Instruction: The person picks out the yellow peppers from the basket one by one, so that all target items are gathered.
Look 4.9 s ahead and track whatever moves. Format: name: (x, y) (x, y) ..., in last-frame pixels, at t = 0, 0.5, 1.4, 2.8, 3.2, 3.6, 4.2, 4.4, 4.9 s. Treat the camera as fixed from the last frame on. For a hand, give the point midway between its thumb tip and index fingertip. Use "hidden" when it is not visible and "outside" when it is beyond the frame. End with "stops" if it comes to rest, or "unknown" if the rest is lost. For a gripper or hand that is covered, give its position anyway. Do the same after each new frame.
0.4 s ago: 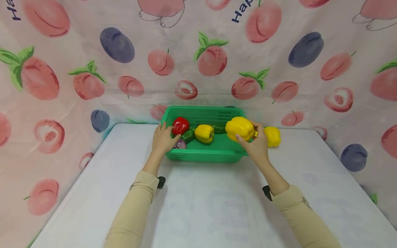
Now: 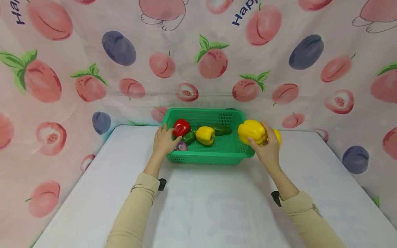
yellow bell pepper: (252, 132) (258, 137) (268, 144) (260, 152) stops

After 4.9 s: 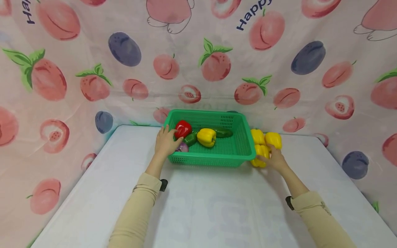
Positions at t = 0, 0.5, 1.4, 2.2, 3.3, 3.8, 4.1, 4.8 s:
right hand: (264, 150) (264, 146) (258, 137) (244, 128) (221, 118) (209, 119) (207, 124) (206, 129)

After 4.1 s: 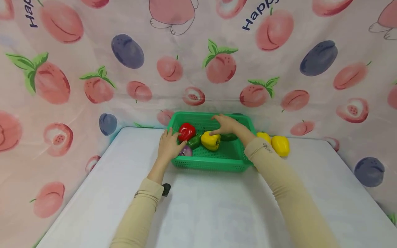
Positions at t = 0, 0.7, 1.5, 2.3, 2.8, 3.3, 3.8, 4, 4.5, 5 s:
yellow bell pepper: (210, 141) (210, 141) (210, 140) (212, 137) (211, 134) (211, 129) (212, 127) (213, 128) (217, 131) (223, 135)
right hand: (211, 127) (210, 132) (209, 138) (211, 135) (212, 132) (212, 128) (214, 125) (215, 125) (217, 130) (225, 134)

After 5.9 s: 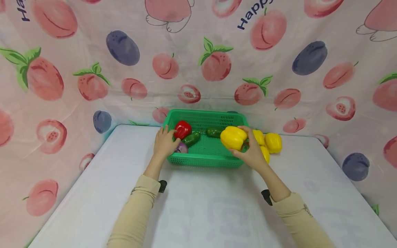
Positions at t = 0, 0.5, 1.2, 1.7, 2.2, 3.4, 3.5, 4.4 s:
yellow bell pepper: (234, 138) (245, 140) (259, 141) (269, 142) (274, 144) (281, 153) stops
right hand: (235, 138) (245, 138) (262, 140) (272, 143) (276, 143) (283, 151) (283, 151) (285, 148)

